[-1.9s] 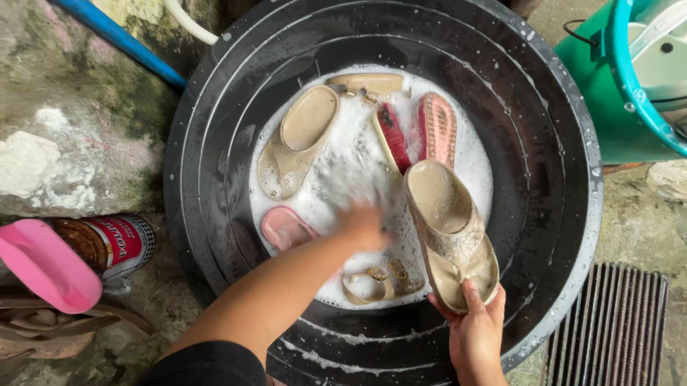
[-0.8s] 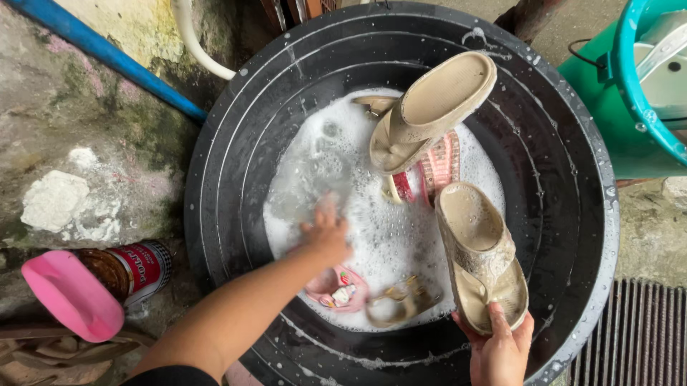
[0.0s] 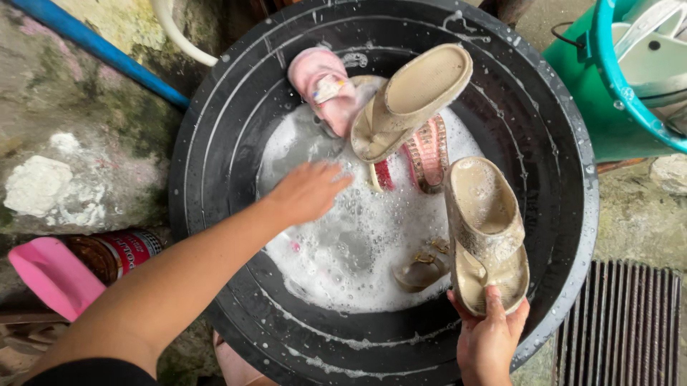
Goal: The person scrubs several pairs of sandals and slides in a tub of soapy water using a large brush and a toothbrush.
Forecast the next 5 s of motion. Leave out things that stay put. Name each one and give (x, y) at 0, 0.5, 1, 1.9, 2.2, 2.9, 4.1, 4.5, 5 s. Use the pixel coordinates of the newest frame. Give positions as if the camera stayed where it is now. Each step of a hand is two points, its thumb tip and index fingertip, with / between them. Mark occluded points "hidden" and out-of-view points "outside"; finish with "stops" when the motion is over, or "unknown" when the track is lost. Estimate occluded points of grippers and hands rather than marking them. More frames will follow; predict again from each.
beige thong sandal: (486, 236) (432, 238) (429, 242) (385, 252) (367, 234) (332, 214) (388, 239) (374, 248) (365, 259)
pink and white toothbrush: hidden (341, 191) (318, 214) (303, 198) (176, 208) (220, 206) (304, 201) (333, 219) (314, 201)
left hand: (329, 197)/(350, 176) (339, 209)/(337, 207) (315, 227)/(319, 229) (283, 207)/(275, 209) (172, 224)/(172, 226) (198, 215)/(198, 215) (310, 214)/(297, 203) (334, 230)/(322, 221) (322, 210)/(314, 207)
right hand: (494, 288)/(511, 276) (461, 279)/(464, 265) (459, 280)/(464, 265) (425, 285)/(432, 265) (406, 269)/(411, 249) (370, 254)/(376, 220) (415, 304)/(428, 259) (405, 305)/(408, 249) (405, 304)/(401, 259)

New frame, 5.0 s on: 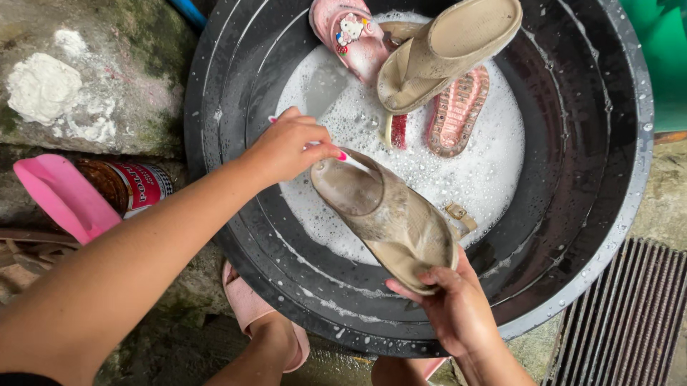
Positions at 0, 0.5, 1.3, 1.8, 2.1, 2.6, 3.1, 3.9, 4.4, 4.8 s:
beige thong sandal: (386, 220) (398, 213) (397, 224) (396, 224) (394, 223) (393, 226) (407, 213) (409, 186) (529, 192) (557, 208)
pink and white toothbrush: (337, 153) (356, 179) (368, 175) (362, 194) (358, 180) (368, 187) (340, 163) (375, 146) (322, 180) (358, 171)
left hand: (346, 164)/(336, 160) (352, 180)/(344, 177) (367, 185)/(356, 183) (362, 192)/(351, 186) (357, 180)/(346, 177) (360, 178)/(353, 177) (343, 175)/(340, 174) (387, 164)/(385, 174) (323, 190)/(317, 185) (370, 174)/(348, 179)
right hand: (425, 270)/(423, 224) (430, 276)/(436, 221) (428, 269)/(439, 210) (430, 272)/(444, 222) (431, 275)/(445, 227) (426, 273)/(436, 222) (439, 272)/(450, 221) (453, 225)/(404, 211) (513, 233)/(488, 196) (499, 241)/(501, 208)

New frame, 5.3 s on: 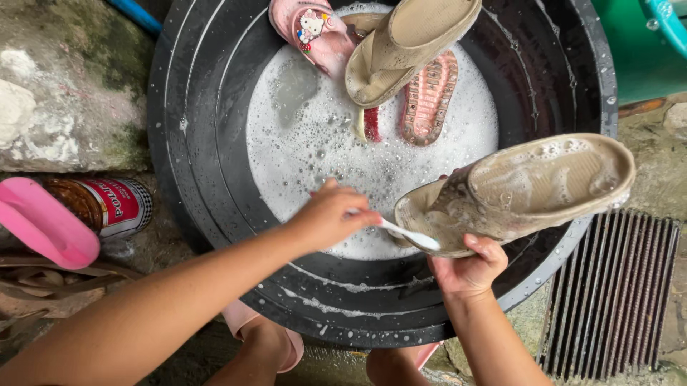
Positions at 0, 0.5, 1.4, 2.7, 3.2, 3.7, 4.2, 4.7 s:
beige thong sandal: (513, 193) (463, 193) (479, 187) (502, 198) (503, 194) (501, 195) (492, 201) (453, 215)
pink and white toothbrush: (376, 220) (361, 167) (349, 214) (378, 206) (391, 245) (347, 216) (350, 219) (371, 203)
left hand: (380, 224)/(370, 228) (375, 175)/(355, 166) (357, 219)/(337, 222) (367, 214)/(360, 214) (383, 251)/(370, 263) (340, 223)/(335, 234) (344, 228)/(343, 235) (359, 207)/(348, 203)
right hand: (471, 244)/(462, 192) (462, 236)/(430, 190) (473, 230)/(442, 176) (420, 227)/(435, 195) (437, 220)/(450, 190) (455, 225)/(457, 191) (473, 219)/(452, 197) (484, 208)/(430, 193)

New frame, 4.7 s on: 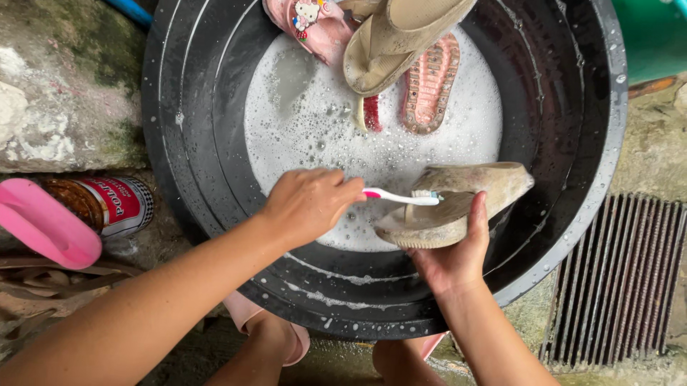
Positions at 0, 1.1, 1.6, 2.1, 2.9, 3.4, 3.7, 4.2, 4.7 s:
beige thong sandal: (456, 204) (474, 178) (482, 188) (427, 193) (431, 188) (440, 182) (420, 193) (409, 200) (408, 203)
pink and white toothbrush: (371, 194) (382, 202) (358, 226) (369, 217) (368, 207) (303, 165) (334, 165) (347, 182) (339, 133)
left hand: (359, 199)/(348, 195) (380, 202)/(366, 222) (351, 233)/(334, 248) (365, 218)/(346, 229) (363, 213)/(347, 236) (299, 172)/(293, 182) (337, 156)/(328, 166) (349, 172)/(338, 170) (338, 144)/(333, 143)
right hand: (489, 196)/(432, 182) (450, 205)/(431, 186) (520, 206)/(470, 175) (484, 193)/(413, 181) (473, 194)/(417, 180) (458, 203)/(428, 194) (443, 217)/(413, 211) stops

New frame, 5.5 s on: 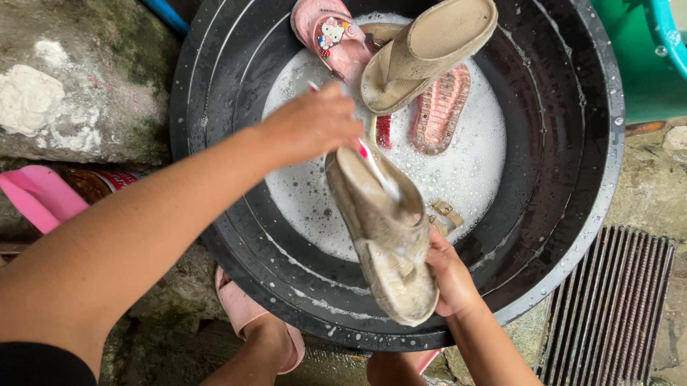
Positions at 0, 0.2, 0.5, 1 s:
beige thong sandal: (383, 233) (378, 246) (382, 239) (374, 247)
pink and white toothbrush: (360, 147) (376, 174) (369, 153) (373, 159)
left hand: (357, 148)/(354, 141) (368, 163)/(369, 158) (365, 154)/(364, 146) (371, 161)/(368, 152)
right hand: (412, 247)/(401, 222) (409, 250)/(395, 229) (415, 247)/(401, 237) (405, 257)/(391, 238)

